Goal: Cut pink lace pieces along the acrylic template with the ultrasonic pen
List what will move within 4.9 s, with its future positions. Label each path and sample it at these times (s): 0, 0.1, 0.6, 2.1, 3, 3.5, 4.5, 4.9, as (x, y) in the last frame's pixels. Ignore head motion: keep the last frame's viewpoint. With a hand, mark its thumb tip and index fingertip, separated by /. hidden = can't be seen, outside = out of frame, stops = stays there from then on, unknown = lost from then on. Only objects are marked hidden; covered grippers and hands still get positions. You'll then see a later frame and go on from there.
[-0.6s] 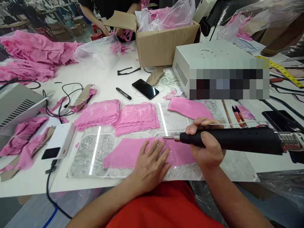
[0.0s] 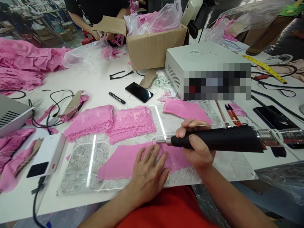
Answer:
black ultrasonic pen: (222, 139) (221, 139) (216, 139) (282, 132) outside outside outside outside
left hand: (167, 167)/(168, 153) (168, 167)/(168, 153) (167, 167)/(167, 153) (176, 161)/(177, 151) (169, 166)/(171, 156) (177, 172)/(183, 165) (176, 173)/(181, 165) (175, 172)/(181, 163)
right hand: (190, 136)/(191, 128) (188, 135)/(189, 128) (184, 135)/(185, 133) (237, 125)/(239, 121) (257, 130)/(257, 126) outside (297, 151)/(296, 144) (279, 145)/(279, 138)

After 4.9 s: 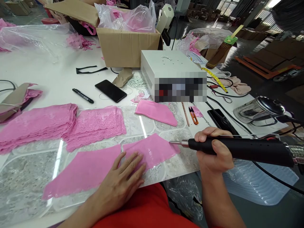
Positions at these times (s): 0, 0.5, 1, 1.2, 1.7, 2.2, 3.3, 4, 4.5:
black ultrasonic pen: (245, 149) (243, 148) (222, 142) (221, 142) (195, 143) (191, 141) (171, 150) (145, 165) (142, 166)
left hand: (141, 176)/(147, 166) (142, 178)/(146, 167) (143, 179)/(146, 167) (142, 178)/(146, 167) (137, 173)/(136, 159) (137, 173)/(134, 159) (136, 178)/(133, 162) (132, 198)/(132, 181) (132, 198)/(133, 181)
right hand: (213, 143)/(213, 137) (210, 142)/(211, 136) (198, 137)/(198, 131) (197, 137)/(198, 133) (180, 136)/(181, 131) (177, 135)/(178, 131) (164, 139)/(164, 135) (148, 151)/(147, 145) (144, 151)/(146, 147)

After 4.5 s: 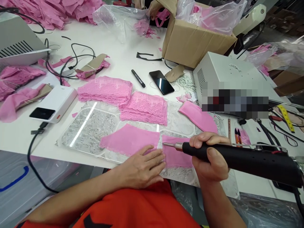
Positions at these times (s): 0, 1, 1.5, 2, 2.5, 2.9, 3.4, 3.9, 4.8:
black ultrasonic pen: (246, 160) (269, 177) outside (275, 197) (256, 197) stops
pink lined lace panel: (178, 155) (178, 155) (178, 155) (178, 142) (165, 141) (135, 144) (132, 144) (128, 142) (100, 89)
pink lined lace panel: (131, 140) (131, 140) (131, 140) (131, 140) (131, 140) (133, 148) (131, 148) (129, 144) (104, 93)
left hand: (164, 180)/(165, 166) (163, 182)/(166, 169) (170, 189)/(170, 180) (216, 169)/(212, 170) (154, 122)/(155, 125) (103, 142)/(105, 142) (100, 144)/(102, 144) (98, 137)/(101, 140) (112, 104)/(116, 102)
right hand: (206, 147)/(208, 144) (217, 161)/(214, 156) (269, 174)/(275, 172) unknown

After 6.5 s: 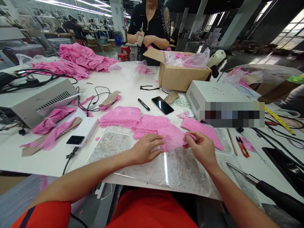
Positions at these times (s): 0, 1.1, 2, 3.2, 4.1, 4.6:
pink lace piece: (171, 137) (203, 167) stops
pink lace piece: (153, 123) (152, 126) (147, 152) (168, 152) stops
pink mesh piece: hidden hidden (199, 133) (200, 126) (205, 127) (206, 130)
left hand: (163, 150)/(165, 144) (138, 126)/(138, 129) (131, 162)/(128, 168) unknown
right hand: (185, 134)/(184, 136) (165, 133)/(162, 130) (165, 164)/(163, 168) (200, 130)/(197, 131) (202, 128)/(199, 130) (202, 128)/(202, 125)

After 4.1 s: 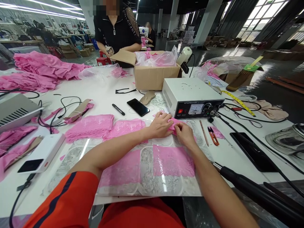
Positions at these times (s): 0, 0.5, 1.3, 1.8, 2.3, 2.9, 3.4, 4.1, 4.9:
pink mesh piece: (175, 125) (176, 128) (175, 158) (179, 159) (178, 160) (177, 160) (179, 163) (174, 158) (177, 157)
pink mesh piece: hidden hidden (173, 157) (176, 159) (175, 160) (174, 160) (176, 163) (171, 158) (171, 157)
left hand: (173, 131)/(171, 125) (172, 122)/(171, 123) (164, 164)/(163, 165) (161, 167)/(162, 169) (159, 167)/(162, 170) (160, 166)/(162, 169) (158, 170)/(161, 173) (198, 175)/(196, 175) (197, 172)/(195, 176)
right hand: (175, 126)/(174, 129) (175, 127)/(175, 123) (188, 164)/(184, 159) (202, 174)/(199, 164) (205, 178)/(198, 170) (202, 174)/(198, 169) (206, 182)/(202, 178) (209, 178)/(205, 178) (212, 181)/(206, 178)

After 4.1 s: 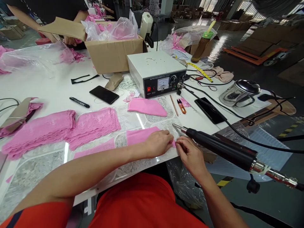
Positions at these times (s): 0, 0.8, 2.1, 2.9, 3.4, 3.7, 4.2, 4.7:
left hand: (170, 144)/(169, 145) (169, 142)/(168, 146) (169, 139)/(169, 144) (174, 140)/(169, 145) (172, 141)/(169, 145) (169, 140)/(169, 145) (171, 139)/(171, 145) (169, 138)/(169, 143)

